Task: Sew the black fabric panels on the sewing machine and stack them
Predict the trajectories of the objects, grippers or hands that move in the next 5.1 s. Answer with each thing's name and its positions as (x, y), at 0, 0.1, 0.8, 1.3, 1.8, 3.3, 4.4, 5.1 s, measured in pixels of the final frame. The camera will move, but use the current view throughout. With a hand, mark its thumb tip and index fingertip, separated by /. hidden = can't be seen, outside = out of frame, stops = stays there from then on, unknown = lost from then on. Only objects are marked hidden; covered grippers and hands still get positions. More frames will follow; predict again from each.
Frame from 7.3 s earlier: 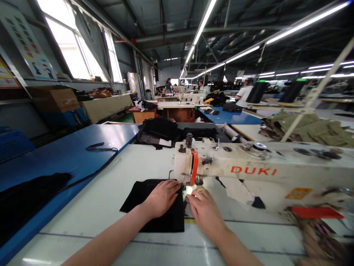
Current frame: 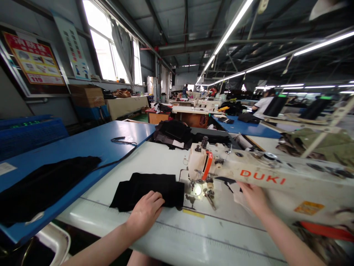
black fabric panel: (149, 191) (151, 190) (164, 187) (174, 182) stops
small black and white fabric patch: hidden (230, 184) (198, 209) (205, 213) (200, 188) (197, 191) (197, 193) hidden
left hand: (162, 205)/(166, 205) (161, 205)/(166, 204) (177, 206)/(185, 201) (186, 199)/(192, 198) (185, 186)/(188, 188) (187, 189)/(190, 190) (187, 197)/(193, 197) (189, 200)/(192, 199)

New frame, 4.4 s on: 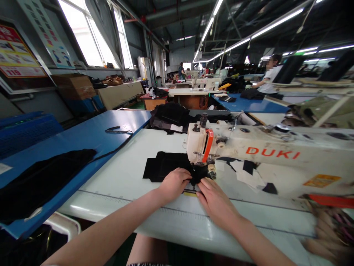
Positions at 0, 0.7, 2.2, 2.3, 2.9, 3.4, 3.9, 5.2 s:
black fabric panel: (173, 166) (172, 165) (173, 163) (173, 164) (173, 164) (173, 163) (173, 161) (174, 158)
right hand: (199, 192)/(195, 189) (205, 184)/(199, 178) (202, 183)/(196, 177) (202, 183)/(196, 177) (202, 184)/(195, 177) (202, 184)/(195, 176) (202, 182)/(195, 175) (202, 181)/(196, 173)

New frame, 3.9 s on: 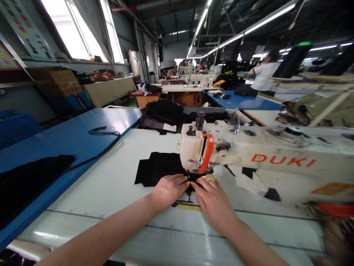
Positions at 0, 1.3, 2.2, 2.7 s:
black fabric panel: (165, 168) (166, 164) (167, 164) (139, 220)
left hand: (187, 188)/(189, 185) (186, 182)/(188, 181) (186, 182)/(189, 180) (153, 263)/(165, 244)
right hand: (198, 192)/(191, 183) (198, 190)/(191, 180) (200, 189)/(193, 180) (190, 249)/(177, 239)

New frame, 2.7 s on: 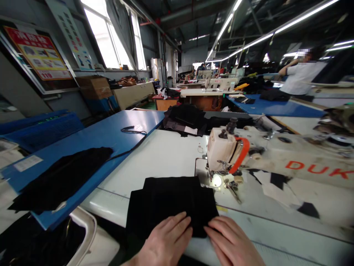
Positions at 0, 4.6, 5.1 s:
black fabric panel: hidden (34, 164) (149, 237)
left hand: (186, 244)/(194, 232) (33, 135)/(42, 135) (148, 209)/(152, 207)

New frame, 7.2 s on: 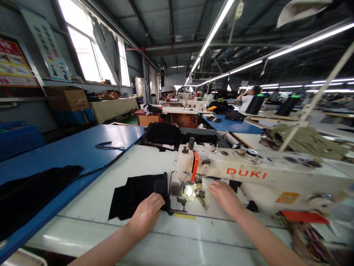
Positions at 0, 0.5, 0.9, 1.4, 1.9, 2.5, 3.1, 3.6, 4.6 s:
black fabric panel: (141, 194) (141, 195) (142, 191) (154, 190) (154, 190) (154, 190) (154, 190) (158, 185) (161, 180)
small black and white fabric patch: (217, 181) (212, 186) (175, 204) (178, 210) (179, 209) (180, 209) (179, 207) hidden hidden
left hand: (157, 208)/(165, 209) (156, 207)/(165, 205) (157, 198)/(164, 195) (171, 203)/(177, 203) (173, 205)/(177, 206) (173, 209)/(178, 207) (173, 211)/(178, 209) (176, 204)/(180, 202) (177, 198)/(181, 195)
right hand: (213, 189)/(209, 192) (218, 200)/(213, 195) (180, 209)/(175, 211) (187, 217)/(180, 214) (187, 216)/(181, 214) (189, 218)/(182, 214) (188, 216)/(180, 210) (189, 206)/(183, 205) (190, 200)/(186, 199)

